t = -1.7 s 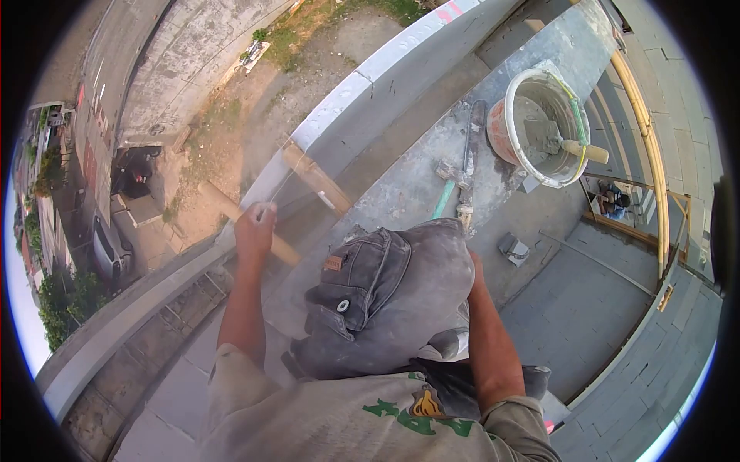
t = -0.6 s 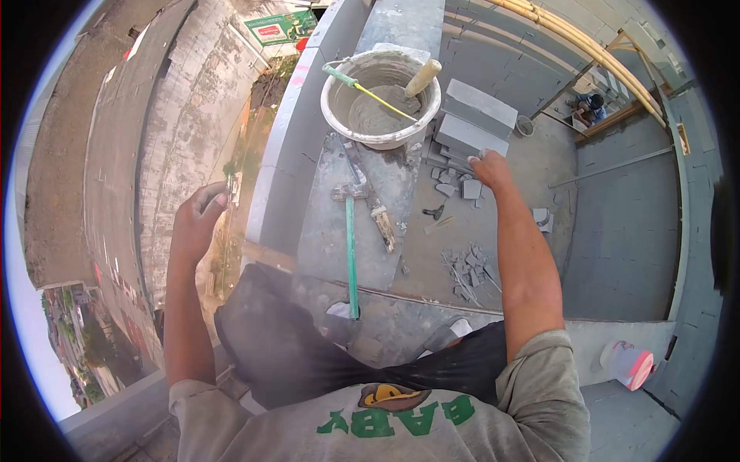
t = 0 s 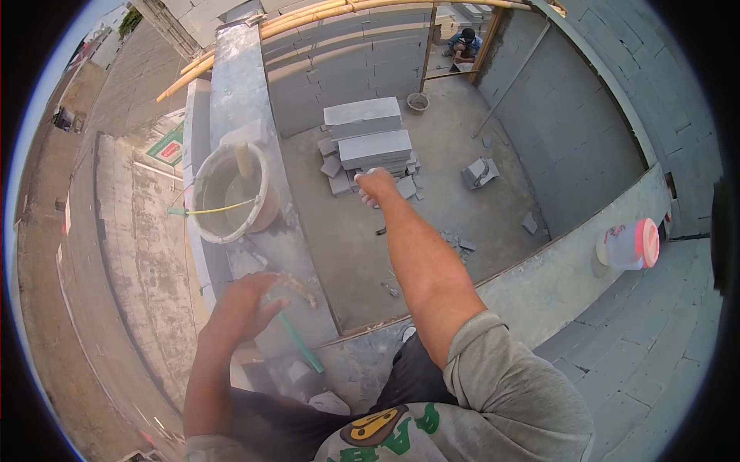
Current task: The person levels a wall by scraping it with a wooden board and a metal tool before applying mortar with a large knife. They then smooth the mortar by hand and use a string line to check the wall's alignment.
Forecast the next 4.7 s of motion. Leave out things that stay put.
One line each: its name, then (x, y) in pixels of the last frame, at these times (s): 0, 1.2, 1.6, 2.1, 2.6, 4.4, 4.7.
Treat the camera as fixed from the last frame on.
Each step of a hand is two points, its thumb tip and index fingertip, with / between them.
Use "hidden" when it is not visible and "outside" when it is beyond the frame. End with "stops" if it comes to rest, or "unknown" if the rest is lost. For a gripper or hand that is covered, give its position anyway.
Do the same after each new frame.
left hand: (284, 304)/(280, 279) (295, 340)/(291, 314) (283, 341)/(280, 314) (280, 355)/(279, 326) (292, 352)/(290, 326) unknown
right hand: (357, 179)/(362, 188) (392, 164)/(396, 170) (394, 165)/(402, 172) (435, 224)/(448, 216) (429, 209)/(440, 198) unknown

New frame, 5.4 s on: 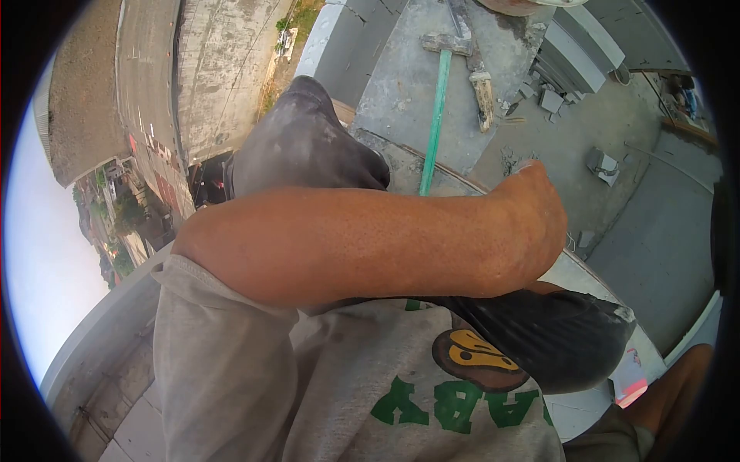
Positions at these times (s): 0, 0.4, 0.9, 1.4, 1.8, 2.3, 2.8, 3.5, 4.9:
left hand: (526, 296)/(512, 241) (518, 297)/(518, 245) (518, 293)/(530, 241) (524, 272)/(529, 233) (518, 236)/(533, 221) (530, 222)/(539, 212) (517, 219)/(527, 209) (512, 235)/(515, 226) (516, 245)/(526, 213)

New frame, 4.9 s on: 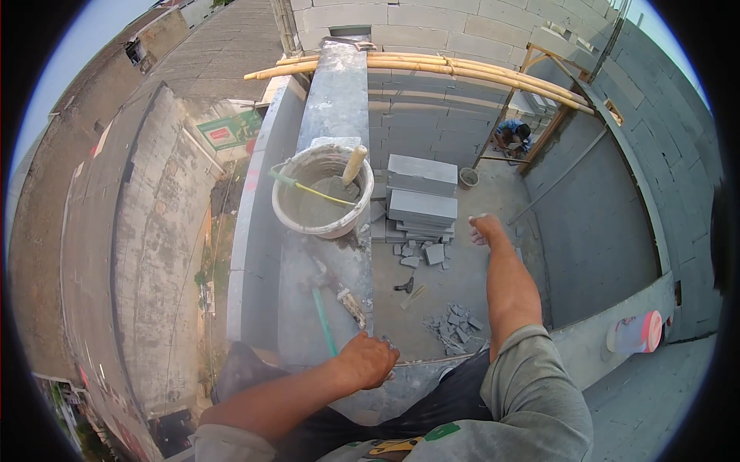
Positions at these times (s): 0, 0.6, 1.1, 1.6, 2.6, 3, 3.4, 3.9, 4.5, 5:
hammer with green handle: (323, 315) (323, 315) (323, 315) (323, 315) (323, 315) (323, 315) (323, 315) (323, 315) (314, 290) (290, 269)
large mortar-caked knife: (331, 281) (331, 281) (331, 281) (331, 281) (331, 281) (331, 281) (331, 281) (316, 258) (283, 227) (283, 227)
left hand: (389, 378)/(386, 358) (387, 378)/(385, 359) (389, 377)/(386, 359) (391, 377)/(386, 359) (389, 377)/(386, 360) (389, 376)/(387, 360) (371, 374)/(375, 361) (295, 370)/(300, 354) (278, 361)/(285, 339) (274, 359)/(279, 344)
right hand: (468, 218)/(470, 224) (467, 218)/(468, 224) (467, 217)/(470, 222) (468, 217)/(469, 221) (466, 215)/(469, 222) (456, 220)/(463, 225) (351, 306)/(361, 295) (350, 296)/(355, 283) (338, 305)/(340, 294) (326, 277)/(325, 265)

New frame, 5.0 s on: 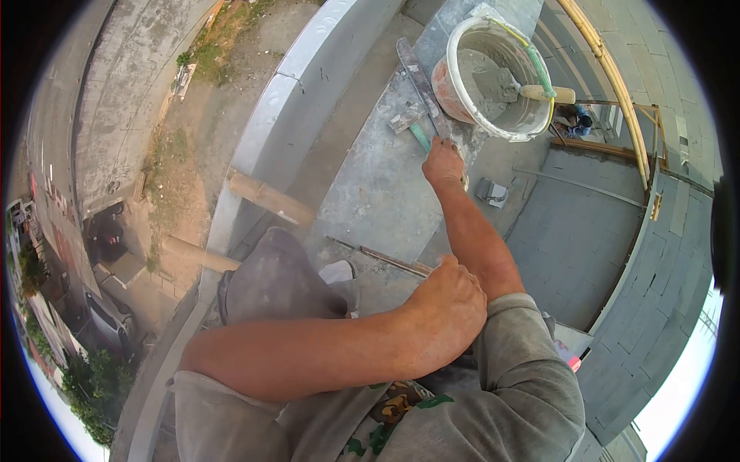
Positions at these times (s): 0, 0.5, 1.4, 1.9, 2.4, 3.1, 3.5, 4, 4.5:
left hand: (451, 321)/(459, 298) (461, 145)/(448, 134) (299, 129)/(299, 110) (254, 183)/(235, 165) (238, 180)/(203, 147) (422, 96)/(375, 55) (396, 83)/(381, 56) (380, 130)/(365, 96) (387, 139)/(373, 109)
right hand: (431, 159)/(436, 145) (459, 144)/(466, 132) (310, 121)/(334, 87) (284, 122)/(295, 96) (315, 102)/(324, 87) (348, 74)/(350, 66) (421, 46)/(422, 42) (402, 64)/(406, 57) (408, 77)/(413, 65)

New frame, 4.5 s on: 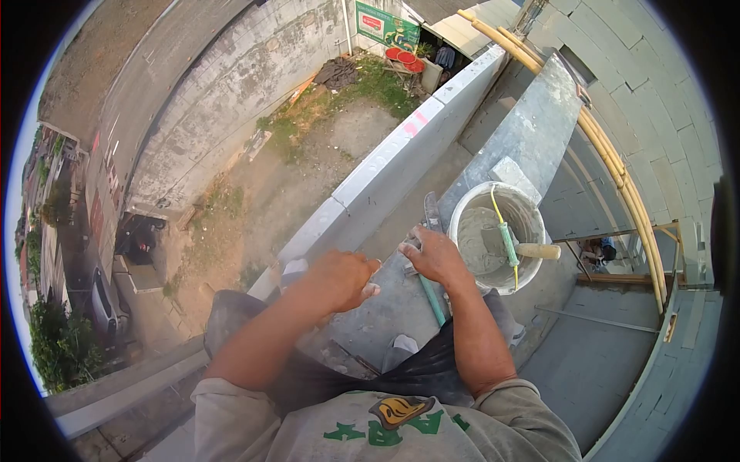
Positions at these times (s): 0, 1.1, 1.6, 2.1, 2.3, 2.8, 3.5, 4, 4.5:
left hand: (373, 292)/(373, 269) (365, 291)/(363, 287) (357, 287)/(353, 281) (352, 272)/(340, 266) stops
right hand: (405, 247)/(414, 236) (397, 253)/(402, 244) (391, 254)/(395, 246) (390, 261)/(395, 249) stops

